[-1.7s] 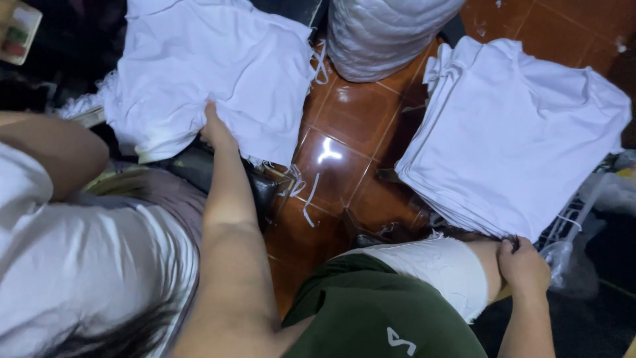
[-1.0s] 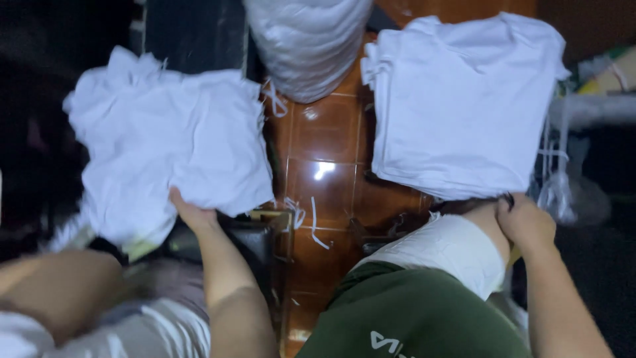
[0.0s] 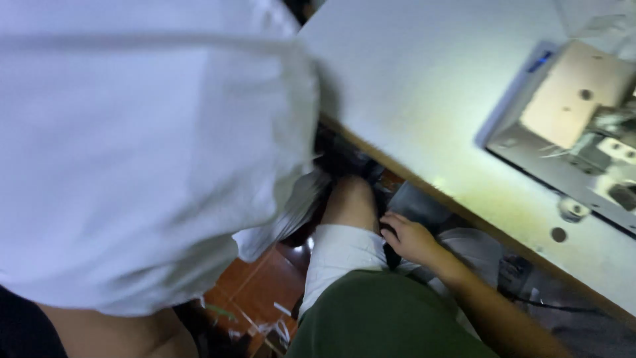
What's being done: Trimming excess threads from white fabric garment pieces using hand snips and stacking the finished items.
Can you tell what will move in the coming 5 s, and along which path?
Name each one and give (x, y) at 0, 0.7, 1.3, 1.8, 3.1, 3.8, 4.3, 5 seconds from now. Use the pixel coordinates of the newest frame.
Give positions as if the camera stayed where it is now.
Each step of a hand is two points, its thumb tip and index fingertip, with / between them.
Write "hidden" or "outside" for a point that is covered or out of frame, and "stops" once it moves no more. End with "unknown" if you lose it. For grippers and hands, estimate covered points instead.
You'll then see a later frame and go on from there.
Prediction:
stack of white garments: (139, 149) (327, 30) (370, 34) (363, 43) hidden (455, 33) stops
white T-shirt: hidden hidden hidden hidden (383, 118) (437, 159) (445, 150) (458, 149)
black thread snips: (386, 227) (432, 257) (434, 240) hidden (576, 182) (558, 230) (563, 225) (545, 241)
left hand: (3, 47)/(11, 32) (354, 20)/(321, 6) (391, 80)/(368, 52) (379, 31)/(373, 12) (388, 241)/(398, 222) (568, 204)/(583, 182) (560, 172)/(550, 151) (527, 231)/(510, 230)
right hand: (383, 232)/(379, 218) (427, 261)/(428, 252) (429, 240)/(426, 234) (438, 236)/(434, 239) (535, 173)/(534, 166) (533, 216)/(530, 211) (539, 212)/(538, 202) (511, 227)/(509, 228)

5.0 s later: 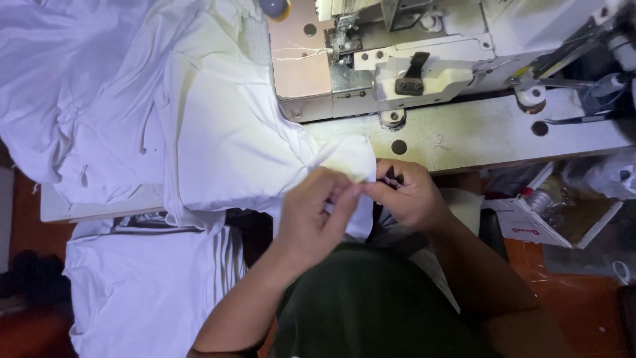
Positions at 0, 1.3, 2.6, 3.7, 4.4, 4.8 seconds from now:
white T-shirt: (253, 149) (283, 197) (280, 182) (302, 111) (308, 116) (303, 110)
black thread snips: (393, 177) hidden (387, 259) (374, 107) (375, 103) (374, 112)
left hand: (362, 191)/(352, 194) (329, 291)/(332, 296) (295, 256)/(303, 254) (305, 11)/(313, 15) outside (316, 183)/(295, 159)
right hand: (358, 184)/(358, 185) (383, 281)/(384, 283) (377, 260)/(374, 265) (355, 110)/(366, 123) (354, 104)/(355, 111) (345, 117)/(355, 123)

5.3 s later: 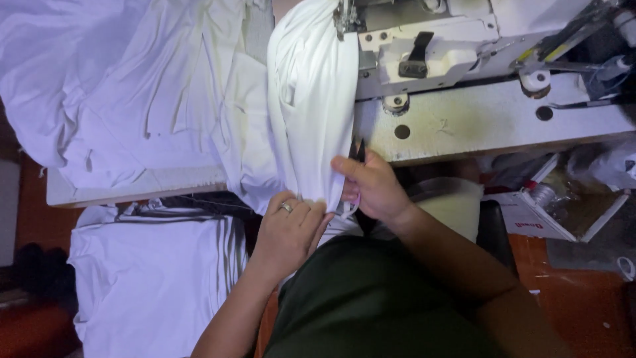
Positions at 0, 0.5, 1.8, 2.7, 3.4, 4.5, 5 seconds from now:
white T-shirt: (303, 124) (306, 142) (230, 171) (300, 134) (317, 93) (278, 92) (266, 96)
black thread snips: (358, 153) (366, 197) hidden (374, 226) (383, 140) (364, 67) (341, 83)
left hand: (332, 215)/(325, 206) (331, 236)/(333, 228) (218, 84)/(221, 91) (319, 77)/(319, 78) (309, 13)/(301, 6) (224, 108)/(223, 98) (209, 103)/(217, 89)
right hand: (335, 160)/(339, 163) (342, 204)/(344, 206) (349, 95)/(338, 89) (352, 221)/(341, 209) (366, 134)/(353, 132) (346, 65)/(336, 70) (340, 67)/(331, 66)

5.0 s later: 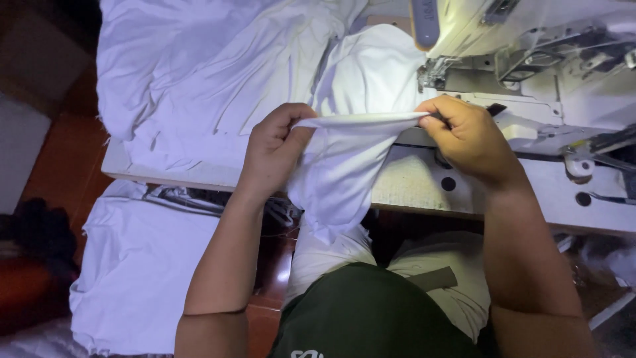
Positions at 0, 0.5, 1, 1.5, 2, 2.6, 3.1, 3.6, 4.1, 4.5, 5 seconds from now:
white T-shirt: (353, 129) (376, 123) (375, 133) (381, 155) (382, 130) (367, 115) (355, 115) (356, 122) (359, 152) (363, 160) (364, 152)
black thread snips: (428, 136) (407, 151) (430, 227) (443, 262) (446, 219) (445, 142) (442, 129) (449, 149) (419, 219) (426, 227) (408, 224)
left hand: (305, 125)/(317, 115) (357, 155)/(374, 149) (314, 182)/(316, 158) (399, 102)/(392, 114) (373, 66)/(374, 54) (367, 23)/(372, 22) (321, 95)/(330, 95) (351, 227)/(346, 228) (371, 261)/(380, 244) (378, 245)/(370, 220) (384, 232)/(390, 219)
right hand: (424, 120)/(415, 117) (388, 157)/(379, 152) (409, 213)/(401, 206) (420, 243)/(416, 230) (426, 203)/(419, 196) (427, 132)/(422, 119) (424, 117)/(418, 110) (429, 137)/(428, 135) (390, 220)/(406, 232) (393, 225)/(394, 225) (391, 219)/(388, 226)

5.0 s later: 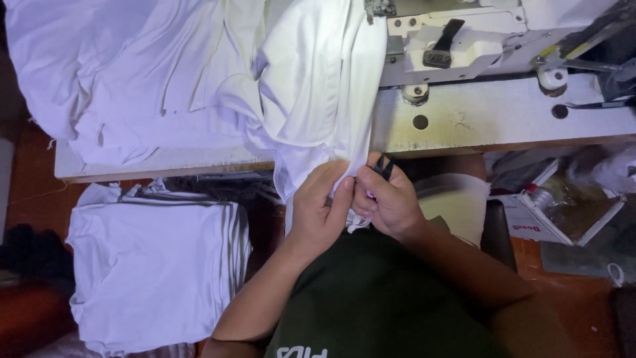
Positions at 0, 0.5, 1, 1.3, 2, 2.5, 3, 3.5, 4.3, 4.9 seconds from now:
white T-shirt: (318, 99) (312, 68) (307, 27) (294, 32) (333, 86) (324, 62) (302, 66) (298, 75) (267, 85) (335, 99)
black thread snips: (381, 169) (280, 108) (407, 35) (398, 48) (408, 164) (403, 103) (402, 85) (400, 88) (348, 73) (401, 190)
left hand: (352, 180)/(357, 166) outside (315, 54)/(332, 57) (337, 79)/(352, 84) (350, 31)/(344, 17) (290, 40)/(301, 38) (231, 66)/(226, 61) (248, 158)/(264, 130) (88, 62)/(97, 96) (349, 53)/(345, 44)
right hand: (362, 168)/(360, 176) (278, 102)/(267, 99) (398, 33)/outside (389, 47)/(365, 55) (385, 153)/(376, 148) (383, 90)/(372, 89) (381, 77)/(368, 74) (377, 78)/(368, 77) (327, 85)/(330, 88) (375, 182)/(378, 183)

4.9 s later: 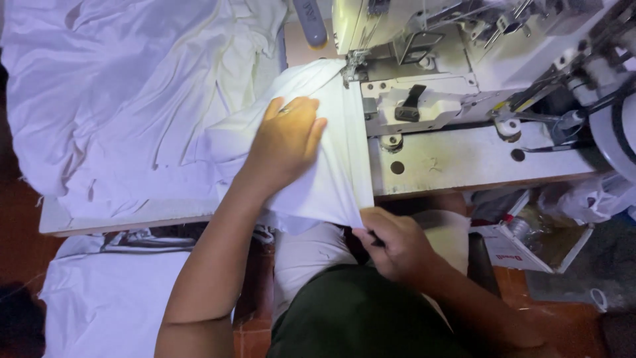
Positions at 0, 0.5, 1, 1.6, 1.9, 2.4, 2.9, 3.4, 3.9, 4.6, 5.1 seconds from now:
white T-shirt: (313, 159) (307, 135) (292, 115) (323, 142) (314, 131) (306, 126) (287, 128) (292, 123) (286, 85) (282, 85) (290, 82)
black thread snips: (376, 239) (370, 175) (370, 107) (369, 220) (369, 186) (366, 138) (361, 118) (364, 105) (364, 117) (367, 102) (346, 111)
left hand: (324, 120)/(320, 111) (300, 70)/(300, 63) (261, 17)/(247, 42) (329, 97)/(323, 98) (313, 75)/(316, 60) (304, 48)/(306, 50) (262, 131)/(262, 126) (251, 121)/(252, 111) (327, 109)/(325, 104) (338, 104)/(342, 99) (329, 106)/(330, 109)
right hand: (352, 232)/(355, 232) (352, 169)/(349, 170) (354, 104)/(362, 118) (354, 211)/(343, 206) (356, 179)/(347, 180) (352, 133)/(344, 131) (348, 116)/(337, 114) (349, 111)/(335, 103) (351, 118)/(358, 105) (364, 107)/(358, 102) (342, 120)/(348, 103)

